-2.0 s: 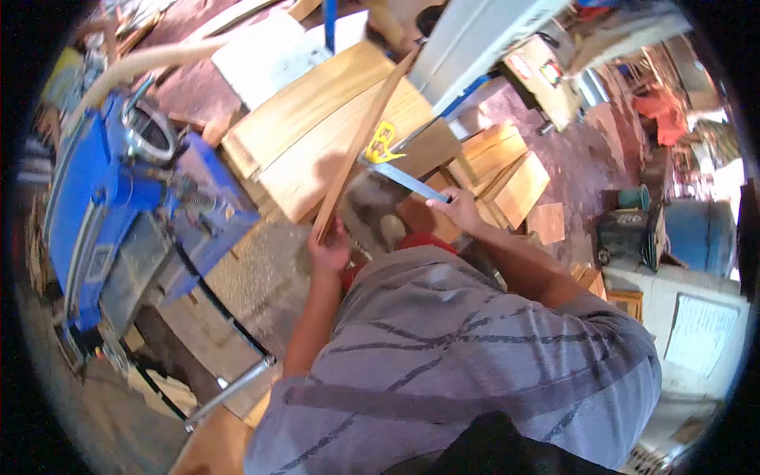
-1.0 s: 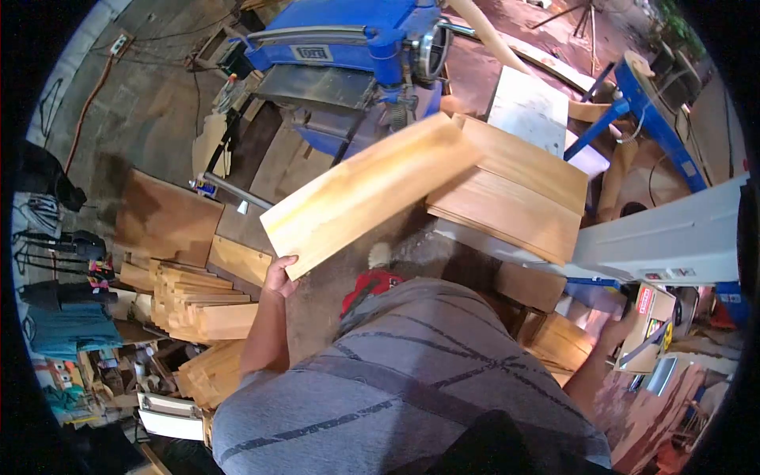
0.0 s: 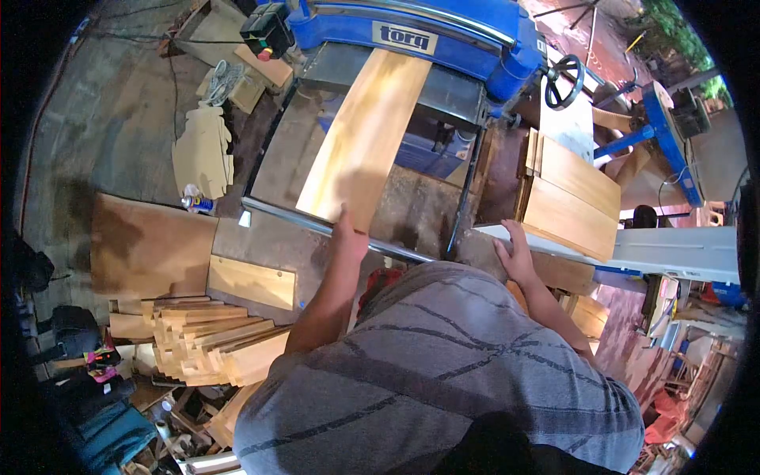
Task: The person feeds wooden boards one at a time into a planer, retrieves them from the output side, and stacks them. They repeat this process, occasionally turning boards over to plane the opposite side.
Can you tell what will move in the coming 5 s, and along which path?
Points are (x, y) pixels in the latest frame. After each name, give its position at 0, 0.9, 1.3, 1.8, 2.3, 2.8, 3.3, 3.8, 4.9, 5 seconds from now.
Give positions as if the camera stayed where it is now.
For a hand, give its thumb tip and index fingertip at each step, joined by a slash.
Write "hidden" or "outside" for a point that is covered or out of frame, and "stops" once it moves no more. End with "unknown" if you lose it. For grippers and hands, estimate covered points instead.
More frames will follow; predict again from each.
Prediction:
wooden board with yellow streak: (362, 137) (382, 105) (389, 99) (399, 75) stops
pinkish wooden board: (570, 222) (570, 222) (570, 222) (570, 222) (567, 221) (563, 217) (524, 155) (357, 157) (334, 118) (338, 145)
left hand: (346, 205)/(352, 200) (364, 149)/(367, 151) (369, 138)/(377, 152) (521, 202)/(515, 207) (541, 211)/(534, 210) (537, 188)/(528, 190) (432, 120)/(416, 111) (202, 143)/(224, 118) (304, 106)/(311, 114) (314, 121)/(309, 127)
right hand: (497, 244)/(505, 223) (517, 274)/(527, 264) (524, 261)/(530, 258) (586, 232)/(590, 235) (602, 243)/(606, 247) (603, 246)/(601, 258) (607, 210)/(604, 212) (505, 198)/(497, 184) (361, 260)/(358, 229) (362, 243)/(355, 225)

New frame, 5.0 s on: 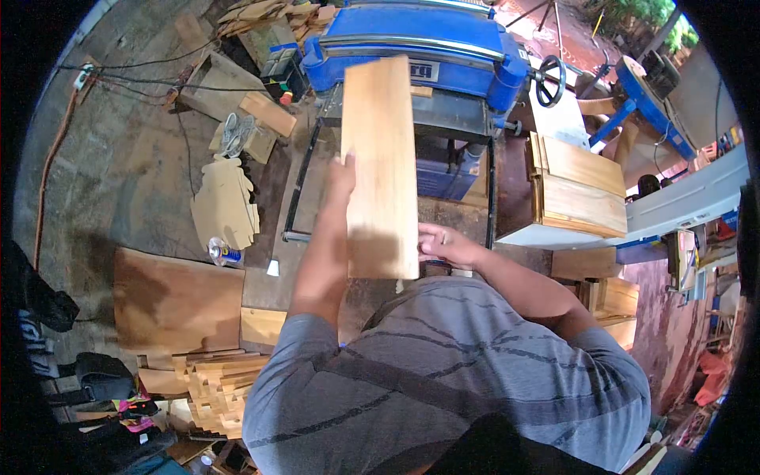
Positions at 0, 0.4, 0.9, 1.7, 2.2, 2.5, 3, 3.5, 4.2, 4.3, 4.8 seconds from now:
pinkish wooden board: (380, 166) (394, 185) (396, 157) (396, 144) (399, 137) (406, 127) (407, 107) stops
golden wooden board: (584, 166) (584, 166) (584, 166) (584, 166) (584, 166) (584, 166) (586, 167) (590, 163) (434, 143) (386, 185) (380, 273)
left hand: (350, 151)/(342, 159) (374, 203)/(367, 188) (369, 205)/(364, 192) (368, 180)/(364, 169) (370, 165)/(365, 156) (386, 158)/(374, 146) (450, 205)/(436, 187) (452, 221)/(446, 206) (400, 168)/(395, 147) (308, 179)/(325, 165) (263, 309)/(286, 296)
right hand: (420, 247)/(409, 235) (421, 234)/(418, 235) (425, 193)/(422, 197) (471, 222)/(474, 216) (468, 226)/(467, 218) (509, 195)/(515, 184) (561, 167)/(554, 175) (577, 170)/(570, 171) (504, 260)/(503, 252) (496, 262)/(495, 258) (448, 189)/(453, 184)

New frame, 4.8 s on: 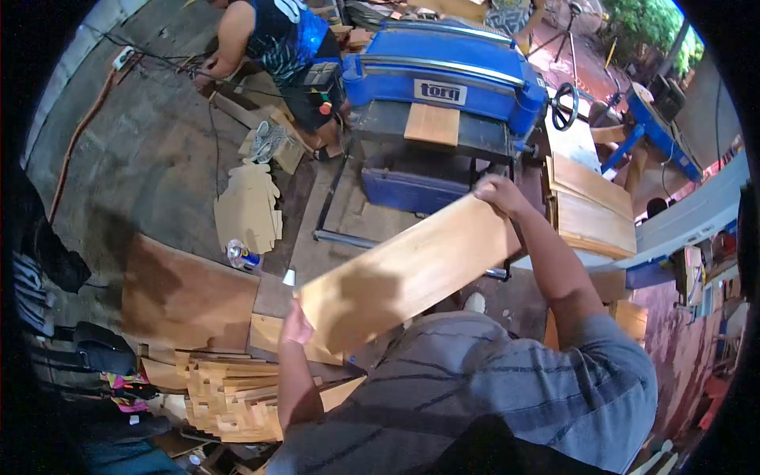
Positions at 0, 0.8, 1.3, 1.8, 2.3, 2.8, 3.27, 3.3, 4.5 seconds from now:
golden wooden board: (410, 271) (420, 219) (422, 192) (428, 176) (430, 170) (429, 165) (426, 159) (426, 159) (444, 122)
left hand: (289, 298)/(313, 289) (370, 279)/(383, 277) (380, 250)/(363, 238) (395, 216)/(393, 217) (398, 200)/(398, 202) (398, 189)/(396, 190) (400, 176)/(400, 178) (400, 175)/(400, 177) (505, 194)/(500, 178)
right hand: (475, 196)/(479, 193) (437, 227)/(434, 228) (442, 199)/(437, 201) (461, 199)/(468, 195) (488, 224)/(495, 213) (491, 224)/(498, 216) (491, 225)/(497, 219) (491, 224)/(497, 219) (559, 182)/(566, 170)

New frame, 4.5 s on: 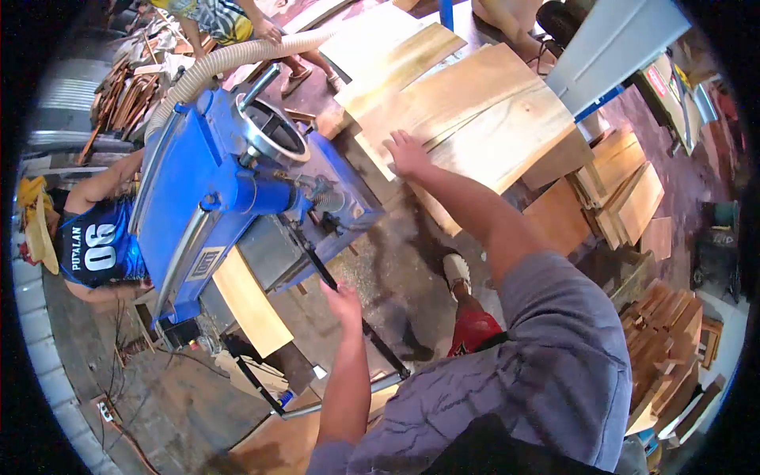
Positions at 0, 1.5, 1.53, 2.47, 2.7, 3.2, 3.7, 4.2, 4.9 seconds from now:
reddish-brown grained wooden board: (445, 99) (337, 421) (350, 394) (299, 424) (297, 413) (285, 373) (277, 358) (271, 345) (267, 323)
left hand: (339, 286)/(320, 275) (308, 319)/(327, 297) (291, 337)/(333, 313) (314, 445)/(307, 419) (314, 438)/(306, 415) (301, 388)/(292, 374) stops
right hand: (391, 165)/(386, 140) (387, 422)/(360, 407) (370, 452)/(342, 438) (343, 428)/(323, 428) (345, 412)/(320, 414) (350, 414)/(321, 408) (341, 401)/(307, 391) (333, 385)/(299, 376) (323, 365)/(285, 354)

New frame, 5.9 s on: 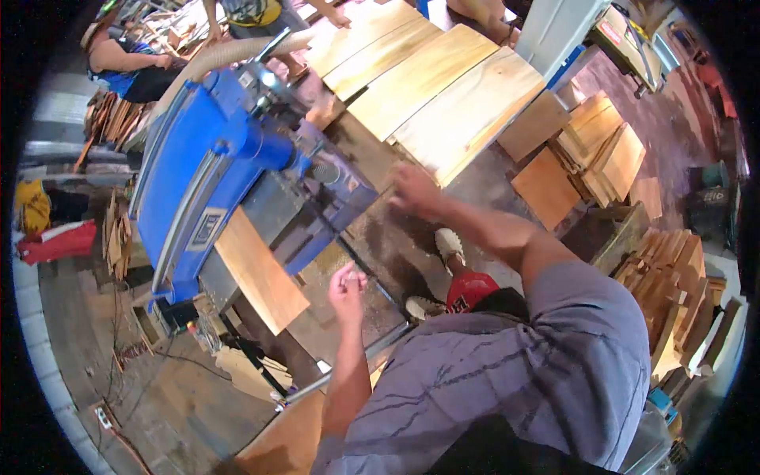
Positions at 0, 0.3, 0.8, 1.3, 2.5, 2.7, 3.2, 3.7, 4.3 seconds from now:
pale yellow wooden board: (422, 81) (422, 81) (426, 74) (442, 64) (277, 319) (248, 357) (276, 388) (286, 350) (270, 326)
left hand: (351, 271)/(350, 263) (369, 152)/(362, 151) (379, 116)/(378, 128) (392, 142)/(389, 130) (301, 384)/(300, 381) (303, 401)/(292, 395) (336, 420)/(332, 411) (341, 388)/(352, 375) (336, 372)/(314, 357)
right hand: (392, 201)/(388, 179) (445, 136)/(450, 113) (443, 132)/(451, 110) (459, 104)/(447, 103) (269, 344)/(238, 334) (232, 377)/(222, 360) (314, 395)/(296, 382) (326, 355)/(318, 326) (307, 310)/(313, 311)

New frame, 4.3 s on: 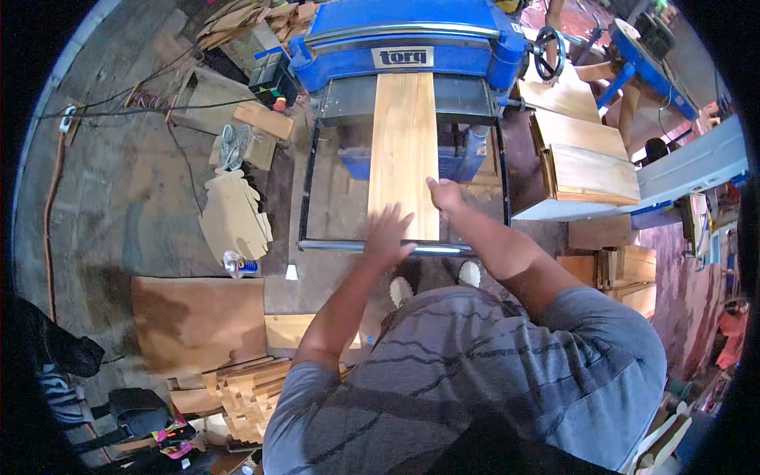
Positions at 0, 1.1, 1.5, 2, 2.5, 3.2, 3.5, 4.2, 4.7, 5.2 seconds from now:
pale yellow wooden board: (404, 154) (417, 130) (425, 120) (423, 111) (426, 102) (413, 90) stops
pale cream wooden board: (579, 133) (579, 133) (579, 133) (599, 131) (593, 129) (608, 112) (619, 118) (615, 143) (488, 138) (383, 198)
left hand: (409, 246)/(409, 214) (400, 201)/(419, 162) (400, 189)/(418, 149) (404, 176)/(411, 133) (421, 156)/(418, 122) (489, 133)/(482, 112) (572, 128)/(562, 122) (546, 191)/(563, 194) (419, 252)/(415, 233) (380, 276)/(383, 270)
right hand: (428, 178)/(427, 186) (464, 168)/(461, 175) (553, 176)/(552, 178) (545, 141)/(546, 131) (541, 126)/(544, 117) (550, 129)/(559, 109) (564, 142)/(579, 124) (591, 136)/(571, 123) (500, 131)/(479, 128) (409, 191)/(406, 194)

